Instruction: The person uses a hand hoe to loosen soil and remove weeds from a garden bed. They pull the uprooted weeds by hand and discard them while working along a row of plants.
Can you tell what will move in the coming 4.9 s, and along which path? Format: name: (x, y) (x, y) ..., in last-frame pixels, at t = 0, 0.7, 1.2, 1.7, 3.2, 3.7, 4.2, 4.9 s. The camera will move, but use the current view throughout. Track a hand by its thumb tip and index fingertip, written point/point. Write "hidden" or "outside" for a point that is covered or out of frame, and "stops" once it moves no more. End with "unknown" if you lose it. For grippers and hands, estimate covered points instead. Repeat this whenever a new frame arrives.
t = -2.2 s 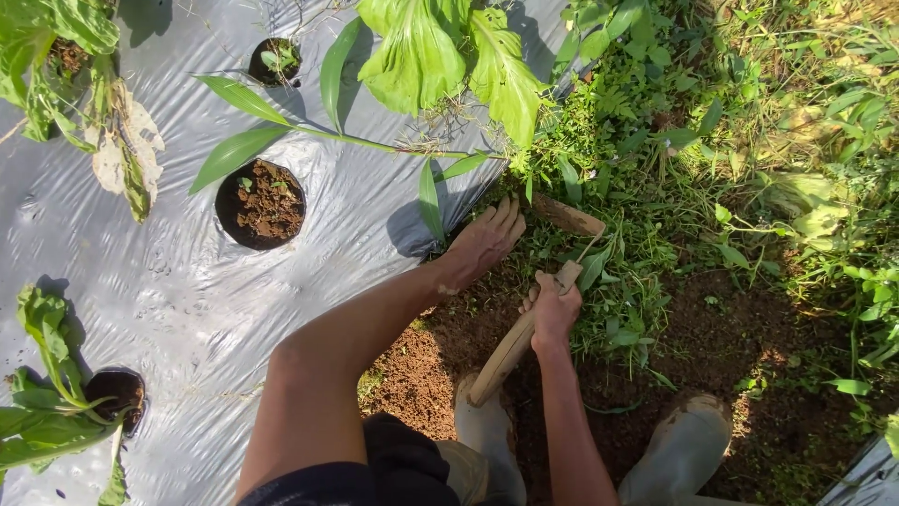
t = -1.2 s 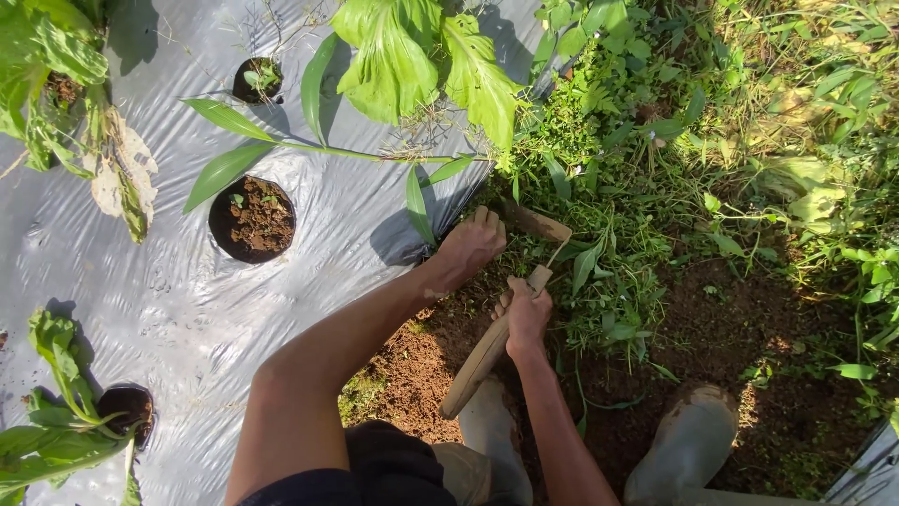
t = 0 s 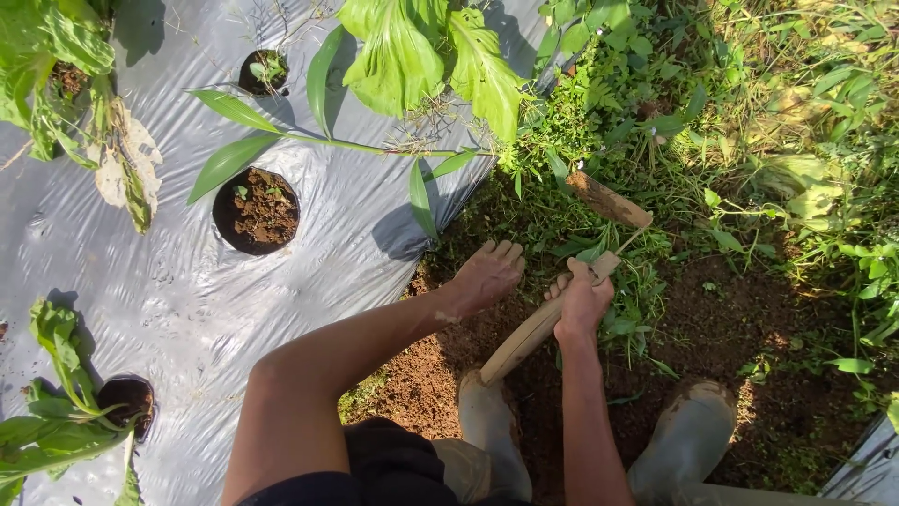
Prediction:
wooden-handled hand hoe: (590, 278) (594, 274) (568, 279) (533, 280) (574, 287) (578, 281) (559, 277) (622, 281)
left hand: (508, 272)/(514, 258) (503, 238)/(526, 218) (503, 237)/(513, 218) (489, 237)/(484, 245) (498, 265)/(516, 237) (503, 261)/(508, 247) (494, 276)/(510, 257) (519, 267)/(533, 226)
right hand: (572, 264)/(576, 258) (579, 263)/(582, 258) (551, 267)/(553, 262) (518, 270)/(518, 263) (558, 273)/(562, 269) (560, 270)/(562, 265) (547, 268)/(549, 263) (604, 267)/(602, 267)

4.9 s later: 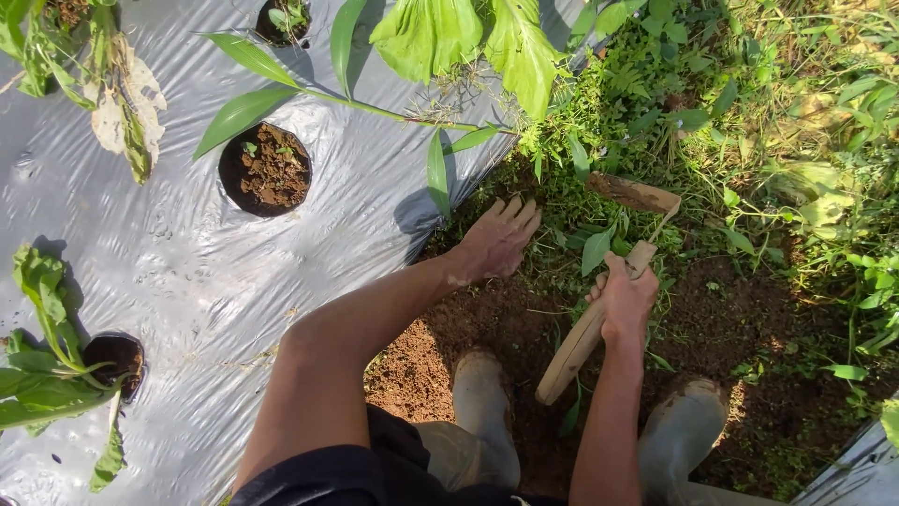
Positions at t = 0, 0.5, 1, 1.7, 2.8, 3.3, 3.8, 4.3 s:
wooden-handled hand hoe: (628, 271) (619, 267) (614, 265) (591, 257) (597, 255) (641, 264) (498, 317) (658, 280)
long-stemmed weed with narrow leaves: (374, 110) (374, 110) (374, 110) (374, 110) (384, 178) (415, 217) (439, 291) (512, 260)
left hand: (523, 251)/(541, 211) (503, 211)/(500, 211) (515, 272)/(529, 257) (457, 245)/(461, 231) (522, 189)/(531, 172) (507, 230)/(498, 219) (557, 248)/(539, 265) (565, 216)/(555, 214)
right hand: (612, 256)/(609, 257) (601, 258)/(598, 257) (596, 250)/(595, 249) (575, 243)/(574, 238) (582, 246)/(581, 242) (623, 240)/(615, 248) (507, 275)/(496, 284) (655, 257)/(649, 259)

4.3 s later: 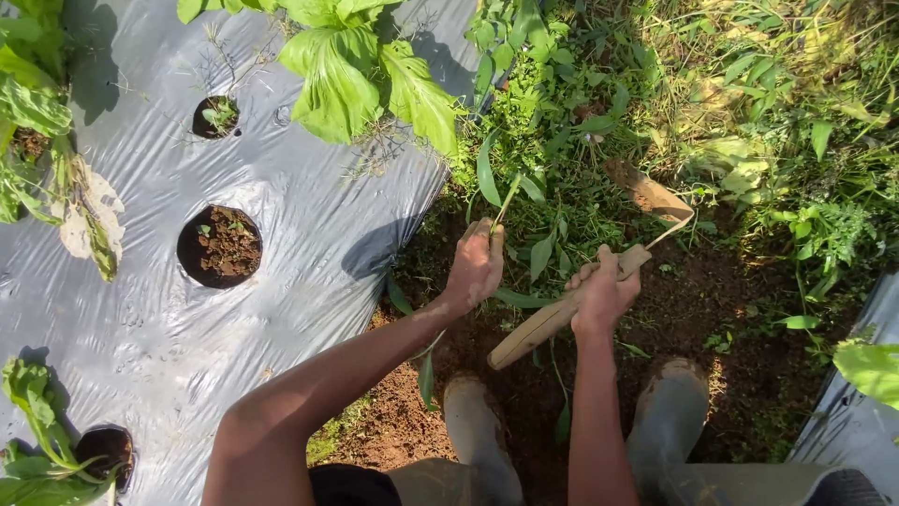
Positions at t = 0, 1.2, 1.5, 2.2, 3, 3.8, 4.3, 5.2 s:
wooden-handled hand hoe: (612, 271) (591, 289) (679, 288) (640, 303) (656, 303) (679, 271) (654, 274) (605, 296)
long-stemmed weed with narrow leaves: (466, 281) (511, 289) (511, 289) (473, 291) (483, 260) (495, 289) stops
clump of uprooted weeds: (551, 260) (551, 260) (553, 255) (534, 253) (565, 240) (556, 274) (524, 285) (530, 287)
left hand: (506, 231)/(500, 231) (550, 285)/(510, 244) (567, 333)/(608, 295) (525, 295)/(521, 285) (533, 298)/(524, 224) (550, 256)/(559, 242) (540, 251)/(546, 245) (552, 239)/(542, 247)
right hand: (603, 251)/(600, 253) (585, 270)/(609, 279) (676, 268)/(685, 266) (648, 283)/(634, 293) (667, 282)/(651, 292) (672, 251)/(664, 251) (649, 255)/(633, 259) (596, 273)/(590, 276)

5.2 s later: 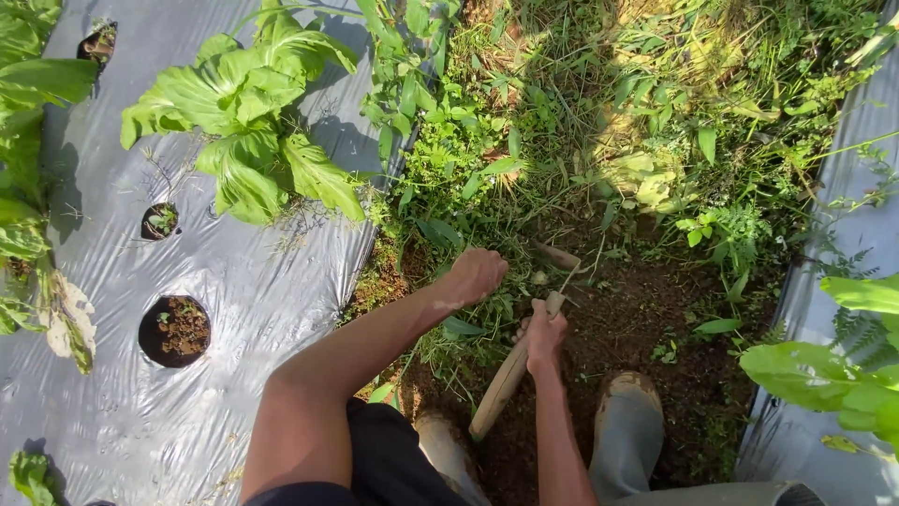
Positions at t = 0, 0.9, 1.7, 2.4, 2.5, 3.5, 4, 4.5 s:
wooden-handled hand hoe: (548, 315) (575, 267) (548, 245) (539, 215) (516, 233) (508, 217) (517, 231) (516, 244)
clump of uprooted weeds: (473, 316) (469, 309) (466, 301) (466, 301) (466, 301) (476, 303) (438, 322) (467, 309)
left hand: (493, 267)/(486, 275) (453, 281)/(442, 286) (475, 236)/(454, 193) (461, 242)/(454, 224) (454, 239)/(448, 213) (481, 262)/(475, 265) (420, 251)/(424, 260) (470, 263)/(472, 276)
right hand: (534, 295)/(535, 297) (561, 254)/(551, 262) (534, 245)/(539, 237) (518, 207)/(538, 200) (509, 224)/(526, 219) (489, 213)/(493, 228) (497, 231)/(512, 221) (502, 248)/(512, 255)

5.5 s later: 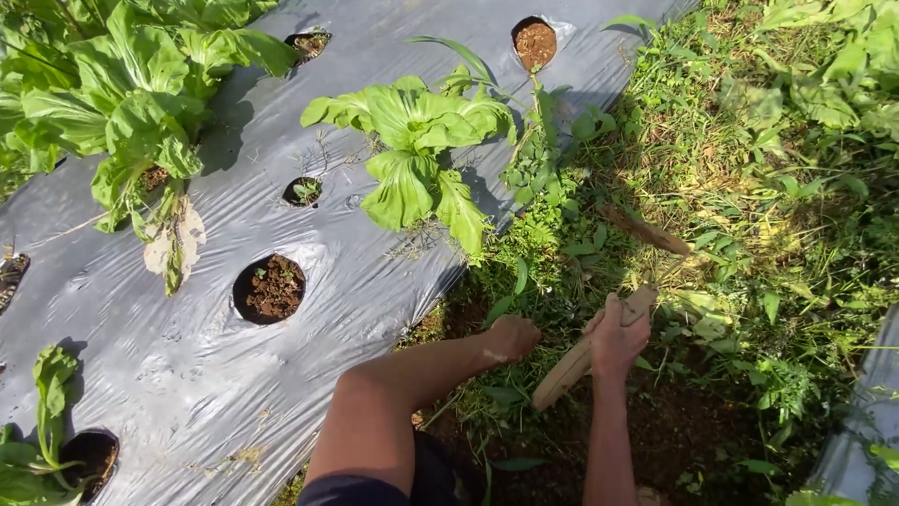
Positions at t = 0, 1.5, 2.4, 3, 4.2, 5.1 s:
wooden-handled hand hoe: (624, 315) (572, 346) (554, 325) (577, 348) (594, 375) (633, 364)
clump of uprooted weeds: (508, 374) (506, 387) (510, 388) (519, 390) (511, 385) (507, 391)
left hand: (529, 344)/(518, 350) (522, 341)/(514, 337) (522, 351)/(521, 333) (529, 346)/(514, 321) (539, 364)/(526, 336) (493, 395)/(521, 376)
right hand: (612, 299)/(633, 295) (561, 340)/(569, 343) (550, 322)/(555, 326) (563, 345)/(570, 347) (585, 367)/(582, 369) (618, 355)/(617, 361)

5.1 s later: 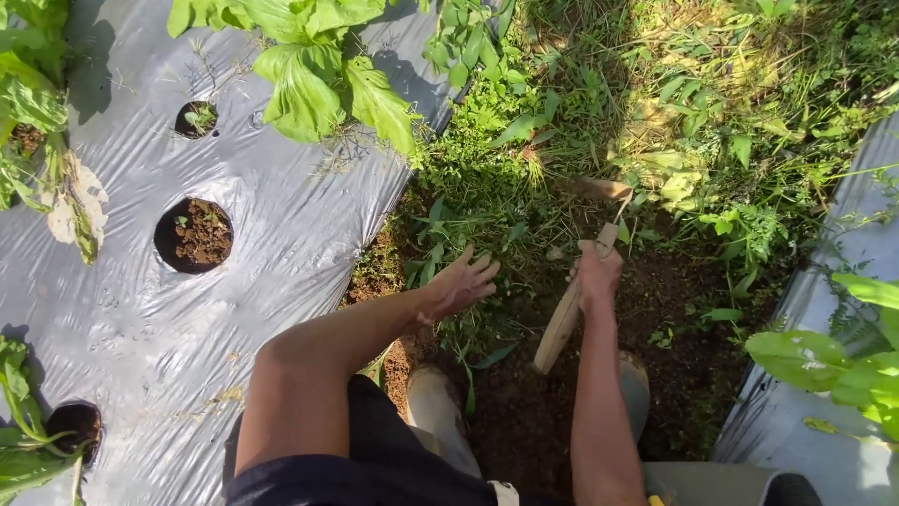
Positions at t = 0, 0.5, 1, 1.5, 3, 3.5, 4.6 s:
wooden-handled hand hoe: (600, 252) (534, 281) (576, 288) (547, 264) (549, 273) (561, 244) (630, 258)
clump of uprooted weeds: (475, 302) (468, 258) (478, 259) (460, 288) (467, 281) (467, 281) (471, 264)
left hand: (462, 308)/(487, 285) (462, 290)/(474, 276) (523, 276)/(537, 254) (489, 262)/(477, 226) (516, 270)/(500, 253) (513, 269)/(495, 258) (528, 235)/(511, 237)
right hand: (584, 245)/(584, 251) (522, 276)/(519, 281) (566, 277)/(561, 281) (536, 254)/(535, 256) (549, 258)/(553, 263) (561, 236)/(559, 240) (619, 246)/(614, 253)

